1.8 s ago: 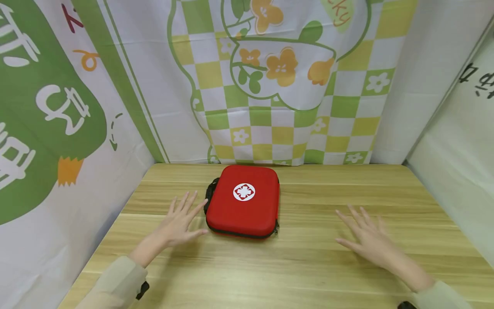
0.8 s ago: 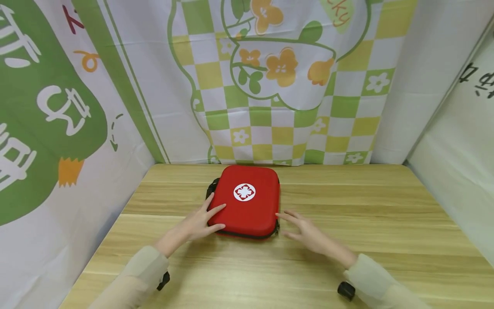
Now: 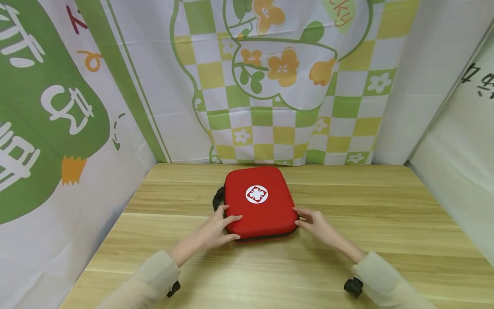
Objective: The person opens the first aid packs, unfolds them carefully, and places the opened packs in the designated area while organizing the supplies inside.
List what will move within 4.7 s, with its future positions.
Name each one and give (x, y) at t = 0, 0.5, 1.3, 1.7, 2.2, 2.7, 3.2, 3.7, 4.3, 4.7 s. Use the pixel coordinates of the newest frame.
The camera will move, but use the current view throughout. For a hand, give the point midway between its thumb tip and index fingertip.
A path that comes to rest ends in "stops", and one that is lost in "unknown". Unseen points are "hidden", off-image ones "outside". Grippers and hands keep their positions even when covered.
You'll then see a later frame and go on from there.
red zippered first aid case: (259, 203) (269, 204) (277, 206) (277, 206) (277, 206) (280, 205) stops
left hand: (244, 225) (258, 232) (268, 231) (268, 228) (268, 229) (275, 228) (290, 227) (296, 226) (265, 208) (261, 217)
right hand: (297, 214) (312, 209) (327, 211) (324, 212) (327, 219) (319, 235) (313, 245) (319, 243) (325, 236) (331, 227)

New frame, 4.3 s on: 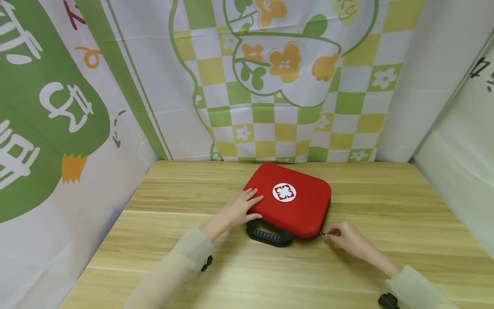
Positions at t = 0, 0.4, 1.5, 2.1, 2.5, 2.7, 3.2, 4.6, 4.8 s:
red zippered first aid case: (286, 201) (284, 203) (277, 212) (278, 212) (278, 213) (278, 212) (279, 209) (282, 203) (282, 202)
left hand: (266, 206) (262, 216) (270, 247) (272, 246) (272, 246) (272, 245) (277, 241) (267, 217) (263, 214)
right hand: (326, 235) (333, 226) (327, 205) (331, 210) (333, 221) (328, 226) (319, 232) (304, 241) (308, 238)

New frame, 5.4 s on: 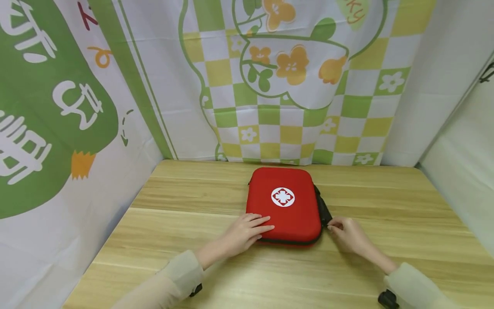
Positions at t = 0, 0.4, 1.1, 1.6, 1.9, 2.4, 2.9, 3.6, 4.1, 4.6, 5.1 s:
red zippered first aid case: (283, 205) (282, 209) (273, 214) (273, 214) (274, 210) (275, 205) stops
left hand: (271, 231) (278, 242) (287, 252) unknown
right hand: (331, 225) (331, 215) (320, 203) (327, 213) (327, 224) (313, 245) (306, 251) (289, 251) (303, 248) (324, 206) (314, 191)

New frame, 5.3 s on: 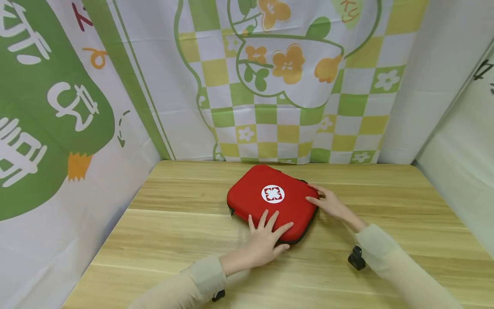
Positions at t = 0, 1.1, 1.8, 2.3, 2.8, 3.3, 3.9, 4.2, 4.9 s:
left hand: (294, 233) (281, 231) (279, 232) (279, 234) (278, 227) (274, 220) (275, 204) (268, 202) (229, 195)
right hand: (311, 190) (317, 218) (318, 223) (320, 221) (316, 209) (303, 201) (286, 199) (287, 200) (309, 199)

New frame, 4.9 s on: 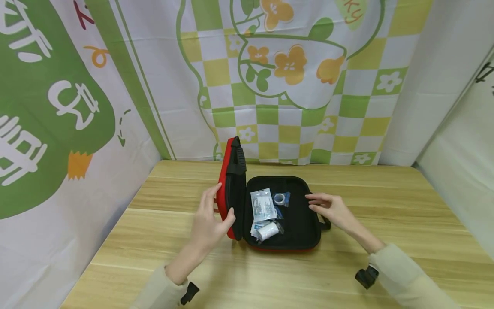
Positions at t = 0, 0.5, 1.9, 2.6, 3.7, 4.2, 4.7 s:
red zippered first aid case: (266, 209) (256, 209) (263, 215) (280, 221) (285, 223) stops
left hand: (230, 195) (195, 186) (192, 212) (208, 224) (211, 209) (248, 209) (280, 215)
right hand: (310, 200) (315, 206) (337, 220) (355, 225) (363, 227) stops

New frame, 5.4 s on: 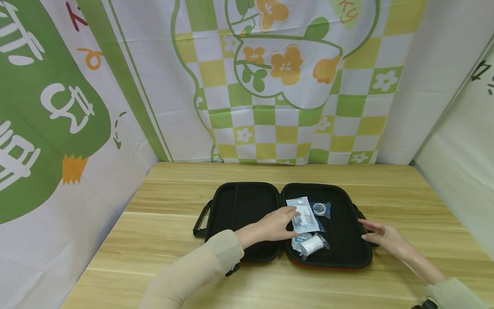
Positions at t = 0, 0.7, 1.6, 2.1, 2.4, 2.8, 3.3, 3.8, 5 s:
teal and white dressing packet: (303, 215) (303, 215) (305, 212) (304, 204) (302, 200) (289, 197) (266, 192) (244, 190) (219, 197)
left hand: (301, 224) (303, 225) (302, 209) (298, 199) (297, 195) (286, 189) (264, 183) (240, 180) (214, 188)

